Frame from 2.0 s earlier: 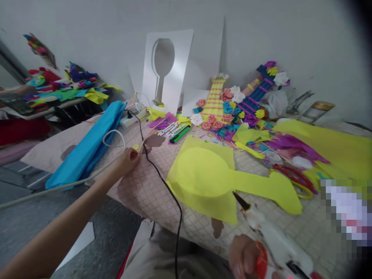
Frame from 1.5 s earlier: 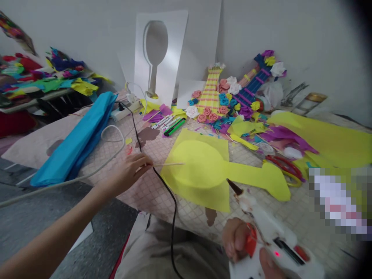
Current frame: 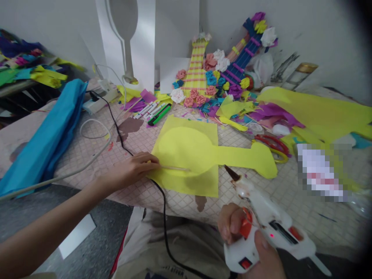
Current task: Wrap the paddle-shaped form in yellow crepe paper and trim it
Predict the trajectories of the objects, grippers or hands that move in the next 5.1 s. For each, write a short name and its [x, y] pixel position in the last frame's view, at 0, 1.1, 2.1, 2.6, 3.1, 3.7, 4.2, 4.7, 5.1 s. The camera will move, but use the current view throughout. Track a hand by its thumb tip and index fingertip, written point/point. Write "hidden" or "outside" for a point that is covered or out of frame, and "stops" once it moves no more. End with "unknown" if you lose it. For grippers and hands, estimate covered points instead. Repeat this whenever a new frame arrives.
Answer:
white hot glue gun: [267, 217] [278, 222] [282, 218] [293, 221] [290, 218] [288, 219] [291, 220] [287, 219] [282, 218]
thin wooden stick: [171, 168] [177, 170] [183, 172] [203, 166] [203, 170] [204, 176] [199, 177] [188, 175] [189, 176]
left hand: [152, 168]/[163, 169] [156, 175]/[172, 173] [163, 173]/[182, 172] [191, 170]/[202, 169] [195, 176]/[204, 176] [199, 181]/[205, 180] [196, 180]/[195, 181] [182, 171]/[182, 172] [173, 177]/[184, 175]
right hand: [261, 235]/[236, 235] [268, 237]/[244, 238] [275, 235]/[250, 235] [285, 239]/[256, 235] [284, 235]/[258, 233] [283, 236]/[256, 235] [281, 237]/[256, 236] [279, 237]/[253, 236] [274, 234]/[250, 234]

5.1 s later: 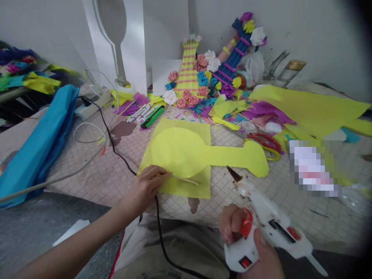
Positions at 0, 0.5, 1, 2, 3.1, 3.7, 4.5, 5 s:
white hot glue gun: [267, 218] [263, 219] [260, 218] [263, 222] [255, 220] [252, 207] [290, 224] [327, 241]
paddle form with yellow crepe paper: [188, 153] [188, 153] [188, 153] [188, 153] [188, 153] [188, 153] [188, 153] [169, 105]
thin wooden stick: [180, 178] [179, 180] [179, 184] [161, 164] [157, 154] [128, 135] [116, 136] [116, 136]
left hand: [164, 180]/[175, 178] [167, 188]/[175, 179] [162, 189]/[173, 183] [148, 167]/[159, 166] [144, 157]/[151, 157] [127, 142]/[131, 139] [163, 133]/[162, 129] [139, 115]/[129, 98]
right hand: [258, 235]/[236, 235] [255, 237]/[233, 239] [247, 234]/[230, 236] [252, 232]/[234, 236] [244, 230]/[225, 235] [252, 222]/[232, 232] [293, 240]/[258, 244] [317, 256]/[277, 256]

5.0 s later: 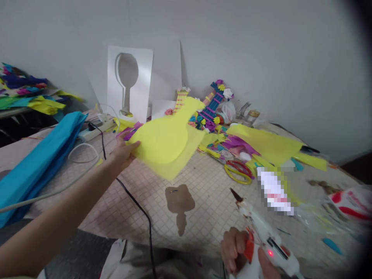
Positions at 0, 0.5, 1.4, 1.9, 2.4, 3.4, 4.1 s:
white hot glue gun: [265, 237] [237, 190] [211, 149] [208, 151] [207, 152] [216, 146] [224, 145]
paddle form with yellow crepe paper: [166, 138] [167, 145] stops
left hand: [142, 144]/[136, 131] [159, 169]/[156, 162] [175, 160]/[174, 162] [163, 161]/[163, 164] [167, 163]/[167, 164] [140, 150]/[141, 143] [152, 151]/[150, 143]

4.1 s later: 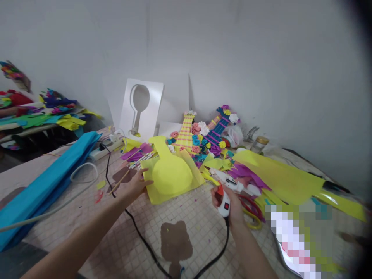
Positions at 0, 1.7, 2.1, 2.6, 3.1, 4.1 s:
white hot glue gun: [227, 183] outside outside [245, 190] [243, 235] [265, 221]
paddle form with yellow crepe paper: [170, 170] [196, 134] [197, 119] [182, 168] [181, 207] [180, 169]
left hand: [153, 179]/[152, 170] [133, 137]/[142, 145] [155, 97]/[139, 108] [184, 150]/[185, 138] unknown
right hand: [222, 185]/[216, 192] [282, 131]/[298, 123] [284, 92]/[302, 84] [223, 180]/[228, 179] [219, 231]/[224, 225] [243, 223]/[238, 222]

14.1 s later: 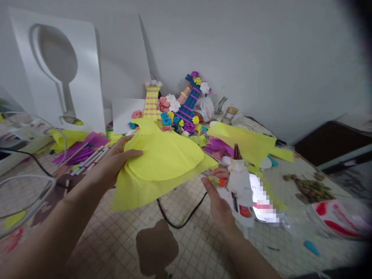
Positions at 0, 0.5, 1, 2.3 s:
white hot glue gun: [239, 188] [226, 189] [219, 185] [218, 197]
left hand: [147, 151]/[144, 137] [152, 157]/[147, 140] [149, 155]/[144, 137] [140, 152]/[135, 132]
right hand: [206, 178]/[212, 176] [203, 176]/[209, 171] [198, 178]/[205, 169] [198, 183]/[198, 182]

